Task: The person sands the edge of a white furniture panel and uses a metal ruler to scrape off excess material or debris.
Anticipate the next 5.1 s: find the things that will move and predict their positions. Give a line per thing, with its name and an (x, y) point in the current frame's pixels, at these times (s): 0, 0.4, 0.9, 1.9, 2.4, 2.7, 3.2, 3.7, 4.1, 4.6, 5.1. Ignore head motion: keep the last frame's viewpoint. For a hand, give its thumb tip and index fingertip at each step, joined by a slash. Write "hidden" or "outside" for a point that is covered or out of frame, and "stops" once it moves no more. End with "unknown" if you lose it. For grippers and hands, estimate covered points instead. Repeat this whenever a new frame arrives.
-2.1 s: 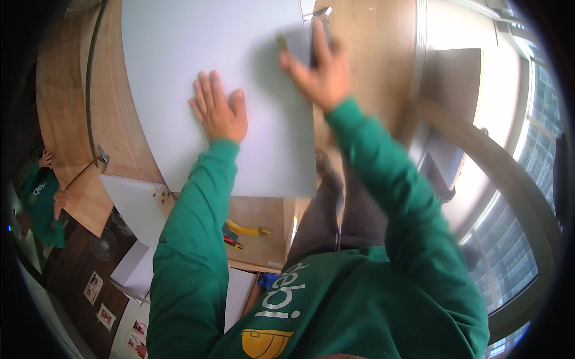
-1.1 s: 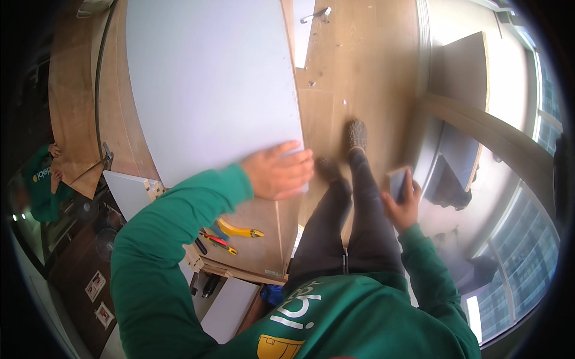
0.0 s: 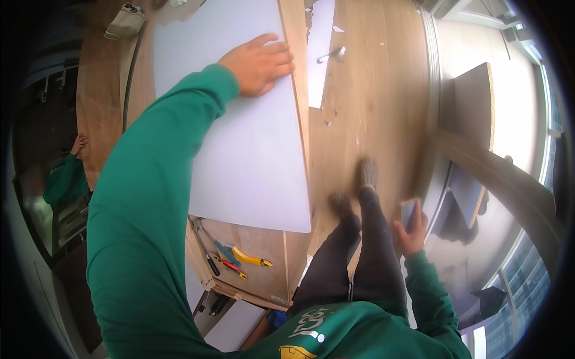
sanding block: (409, 215) (411, 211) (374, 132) (306, 85) (310, 89) (308, 78) (306, 66) (307, 59) (306, 54) (301, 34) (297, 12)
white laminate panel: (241, 126) (241, 116) (241, 114) (233, 103) (234, 103) (234, 103) (235, 103) (234, 103) (234, 102) (233, 102) (230, 96)
left hand: (268, 78)/(288, 66) (252, 17)/(267, 0) (226, 55)/(207, 48) (231, 59)/(216, 49) unknown
right hand: (394, 225)/(420, 202) (403, 219)/(419, 199) (400, 117)/(365, 116) (300, 67)/(322, 57) (302, 71)/(323, 63) (301, 58)/(320, 56) (300, 46)/(319, 47) (298, 40)/(319, 42) (299, 34)/(319, 38) (295, 16)/(315, 21) outside/(310, 1)

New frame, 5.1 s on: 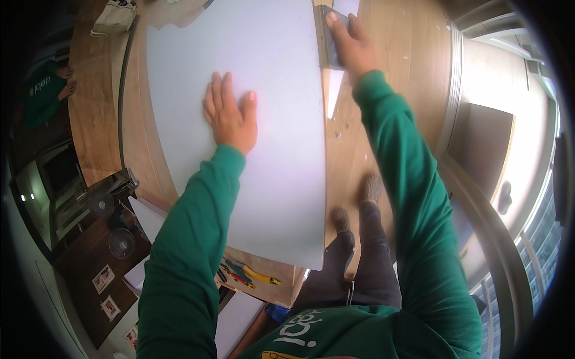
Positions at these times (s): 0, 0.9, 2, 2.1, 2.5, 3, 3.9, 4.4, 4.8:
sanding block: (332, 38) (331, 30) (341, 38) (345, 37) (335, 43) (336, 47) (346, 19) outside hidden
white laminate panel: (246, 140) (241, 130) hidden hidden (243, 134) (245, 134) (243, 135) (235, 123) (242, 120)
right hand: (330, 19)/(347, 19) (328, 10)/(348, 9) (342, 20)/(352, 23) (345, 22)/(355, 26) (327, 34)/(353, 26) (329, 38)/(353, 26) outside outside outside

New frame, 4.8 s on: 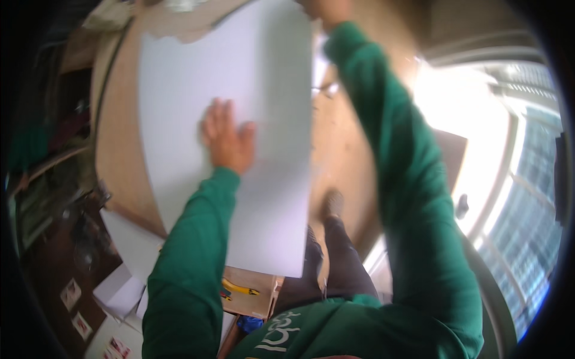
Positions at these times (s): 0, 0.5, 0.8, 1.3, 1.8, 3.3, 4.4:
white laminate panel: (232, 144) (241, 148) (246, 150) (243, 161) (234, 162) (233, 195) (232, 197)
right hand: outside (298, 66)/(306, 44) (300, 93)/(306, 70) (301, 145)/(306, 126) (295, 187)/(300, 164) (299, 254)/(292, 254) (300, 273)/(298, 268)

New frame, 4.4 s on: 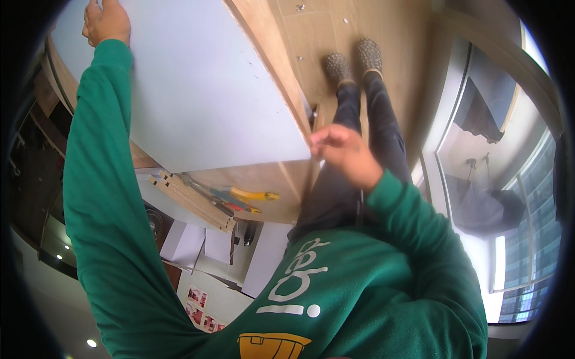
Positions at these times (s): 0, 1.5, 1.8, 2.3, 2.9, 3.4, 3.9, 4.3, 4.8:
right hand: (314, 150)/(311, 143) (305, 147)/(312, 140) (302, 147)/(312, 143) (312, 135)/(317, 138) (333, 124)/(345, 137) (334, 131)/(331, 117) (295, 99)/(291, 103) (287, 87)/(279, 90) (290, 94)/(280, 93)

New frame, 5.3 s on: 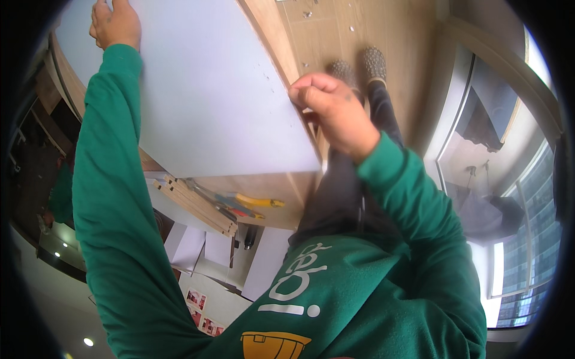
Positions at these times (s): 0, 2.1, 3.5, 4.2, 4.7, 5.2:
white laminate panel: (198, 81) (201, 108) (201, 108) (201, 108) (200, 98) (203, 97)
flat metal file with black handle: hidden hidden (204, 217) (370, 179) (335, 186) (329, 178)
left hand: outside (102, 40)/(121, 34) (216, 221)/(214, 222) (252, 123)/(226, 108) (256, 84)/(227, 58) (256, 86)/(228, 58)
right hand: (295, 92)/(290, 96) (414, 135)/(419, 140) (423, 120)/(427, 123) (365, 181)/(363, 155) (335, 191)/(332, 170) (330, 185)/(327, 163)

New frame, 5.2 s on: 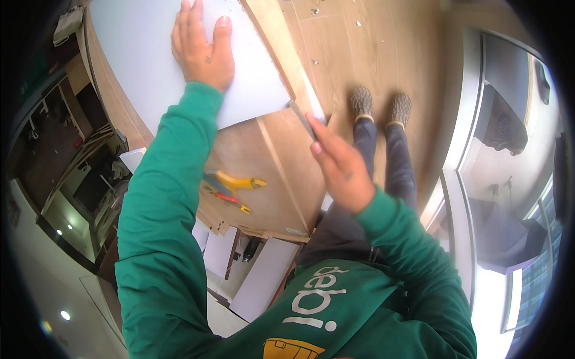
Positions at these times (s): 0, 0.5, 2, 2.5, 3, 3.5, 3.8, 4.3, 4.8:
flat metal file with black handle: (313, 136) (312, 133) (304, 112) (310, 127) (309, 122) (314, 125) (310, 126) (309, 123) (307, 115)
right hand: (314, 148)/(310, 117) (316, 146)/(311, 115) (307, 129)/(304, 98) (312, 138)/(308, 107) (311, 133)/(308, 104) (318, 139)/(313, 109) (316, 143)/(311, 109) (316, 137)/(310, 104) (316, 130)/(309, 98)

